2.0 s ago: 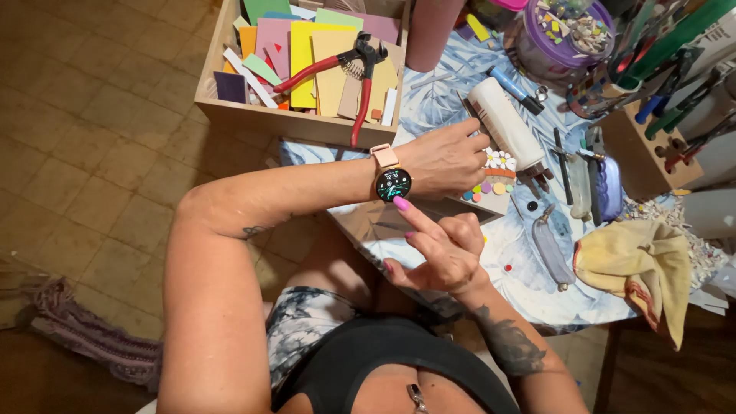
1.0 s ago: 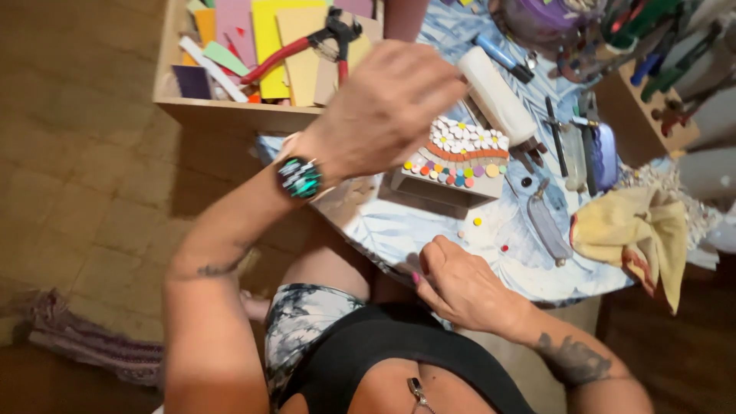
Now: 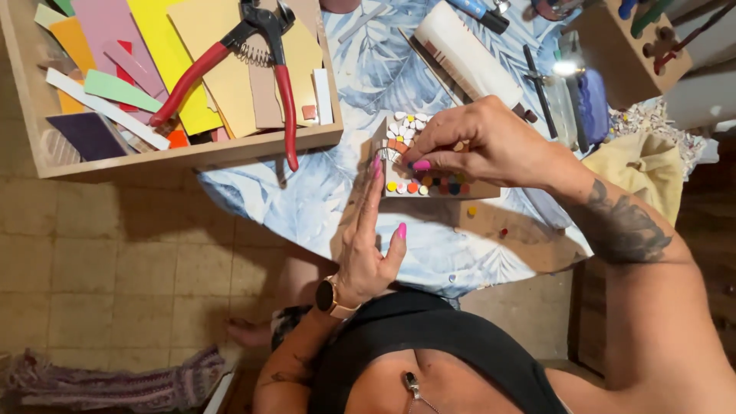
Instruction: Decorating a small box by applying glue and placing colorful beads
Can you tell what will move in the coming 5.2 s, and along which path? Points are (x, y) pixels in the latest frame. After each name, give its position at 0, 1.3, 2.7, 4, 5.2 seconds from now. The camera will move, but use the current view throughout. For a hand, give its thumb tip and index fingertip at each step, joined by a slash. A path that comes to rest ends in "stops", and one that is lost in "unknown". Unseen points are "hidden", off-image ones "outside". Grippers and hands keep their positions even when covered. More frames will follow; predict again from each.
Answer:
small red round bead: (504, 232) (504, 232) (504, 232) (504, 232) (470, 236)
left hand: (404, 230)/(380, 171) (400, 231)/(381, 168) (402, 226)/(385, 171) (395, 227)/(378, 186) (456, 245)/(452, 241)
right hand: (410, 161)/(406, 160) (447, 210)/(418, 170) (443, 219)/(407, 174) (578, 169)/(573, 159) (480, 238)/(482, 233)

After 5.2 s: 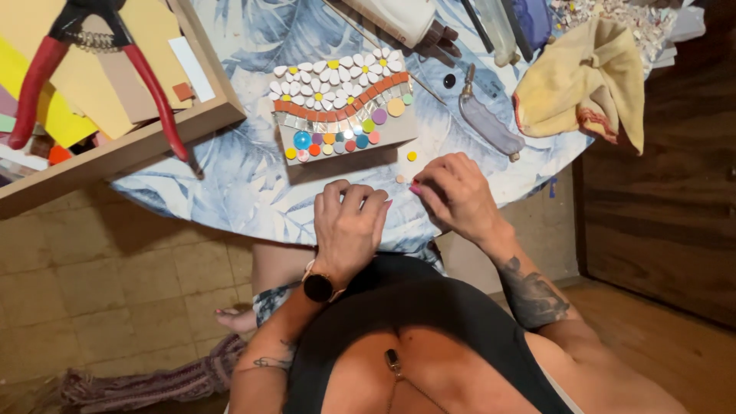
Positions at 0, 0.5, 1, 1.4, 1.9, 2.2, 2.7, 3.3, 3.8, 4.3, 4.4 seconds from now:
white glue bottle with brown nozzle: (397, 16) (397, 16) (397, 16) (397, 16) (397, 16) (397, 16) (397, 16) (397, 16) outside outside outside
left hand: (387, 200)/(382, 196) (374, 208)/(366, 214) (341, 209)/(336, 193) (338, 211)/(336, 196) (333, 207)/(331, 191) (332, 212)/(329, 198) (312, 210)/(284, 190) (298, 160)/(240, 102) (312, 142)/(256, 71) (327, 139)/(263, 60) (328, 134)/(264, 60)
right hand: (417, 185)/(419, 180) (449, 158)/(446, 150) (463, 111)/(468, 98) (459, 104)/(464, 85) (417, 178)/(417, 165) (376, 205)/(379, 188) (370, 203)/(380, 178) (442, 74)/(431, 61) outside outside (434, 32)/(431, 15)

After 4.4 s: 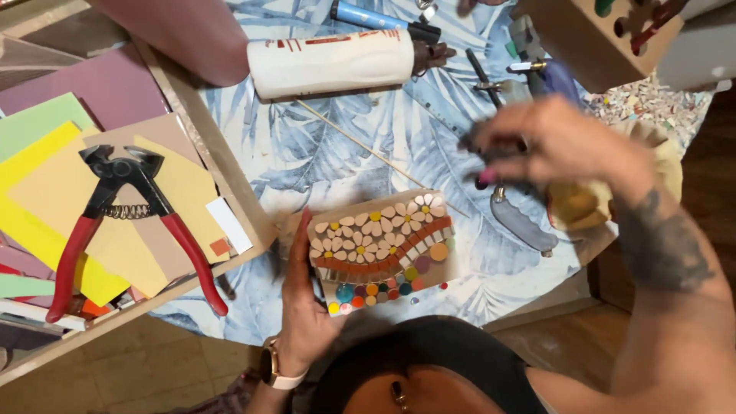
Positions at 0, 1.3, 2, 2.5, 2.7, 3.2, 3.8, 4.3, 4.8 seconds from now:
small mosaic-decorated box: (381, 251) (392, 252) (575, 275) (526, 266) (464, 261) (415, 258) (413, 255) (415, 238) (415, 237)
left hand: (375, 298)/(305, 218) (360, 307)/(313, 232) (511, 350)/(480, 243) (473, 337)/(436, 236) (414, 339)/(378, 252) (369, 327)/(331, 250) (362, 327)/(328, 249) (315, 256)/(319, 235) (315, 266)/(314, 267)
right hand: (480, 177)/(473, 151) (438, 292)/(436, 203) (610, 325)/(640, 224) (558, 314)/(579, 223) (504, 298)/(514, 206) (462, 295)/(453, 214) (463, 287)/(453, 204) (467, 284)/(458, 202) (467, 281)/(459, 202)

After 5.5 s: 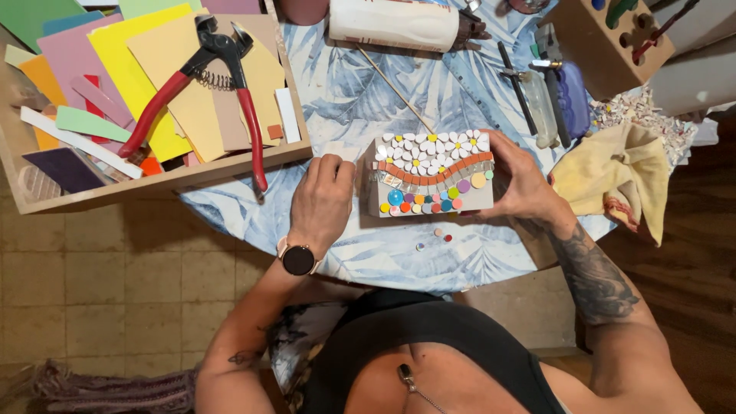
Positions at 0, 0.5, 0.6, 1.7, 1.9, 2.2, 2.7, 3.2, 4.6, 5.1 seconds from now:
left hand: (352, 169)/(346, 176) (344, 176)/(348, 162) (341, 176)/(347, 151) (352, 133)/(409, 114) (356, 138)/(411, 114) (361, 150)/(412, 117) (361, 149)/(410, 117) (363, 138)/(413, 113) (356, 138)/(400, 103) (308, 225)/(331, 152)
right hand: (471, 215)/(475, 137) (471, 219)/(475, 135) (486, 220)/(478, 136) (493, 186)/(474, 138) (492, 187)/(474, 138) (493, 186)/(474, 139) (490, 187)/(475, 138) (503, 174)/(471, 118) (532, 144)/(462, 124) (523, 138)/(460, 123)

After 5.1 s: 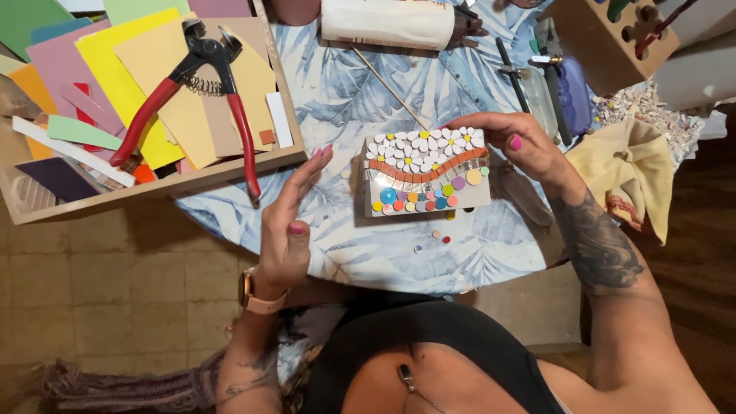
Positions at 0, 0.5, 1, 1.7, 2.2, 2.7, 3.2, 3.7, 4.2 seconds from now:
small light blue round bead: hidden hidden hidden (343, 221) (334, 224) (346, 235) (388, 280) hidden hidden
left hand: (295, 235)/(321, 156) (344, 187)/(339, 165) (331, 196)/(328, 189) (344, 225)/(346, 212) (336, 226)/(336, 214) (341, 243)/(345, 226) (391, 286)/(389, 273) (407, 248)/(404, 247) (402, 260)/(403, 252)
right hand: (518, 138)/(455, 123) (523, 140)/(449, 117) (599, 161)/(541, 134) (380, 235)/(391, 214) (362, 217)/(371, 209) (393, 228)/(402, 208) (490, 228)/(507, 223) (452, 256)/(455, 248) (427, 255)/(432, 248)

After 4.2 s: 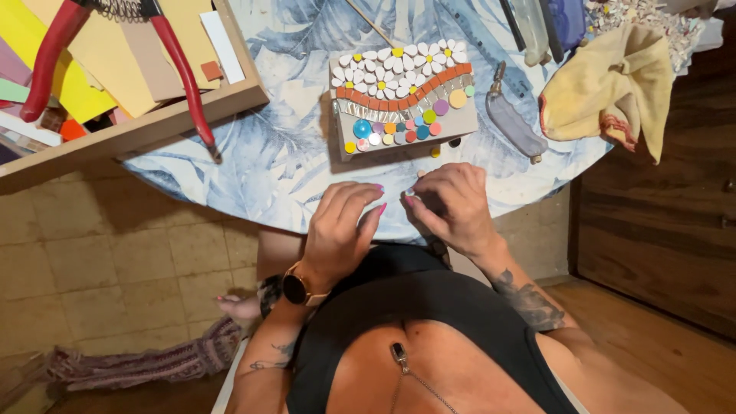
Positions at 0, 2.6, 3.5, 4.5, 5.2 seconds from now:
white glue bottle with brown nozzle: hidden hidden (697, 103) (668, 108) (669, 101)
small peach round bead: hidden (414, 188) (451, 159) stops
left hand: (381, 204)/(382, 195) (429, 196)/(408, 188) (470, 167)/(448, 160) (469, 165)/(453, 162) (470, 168)/(453, 164)

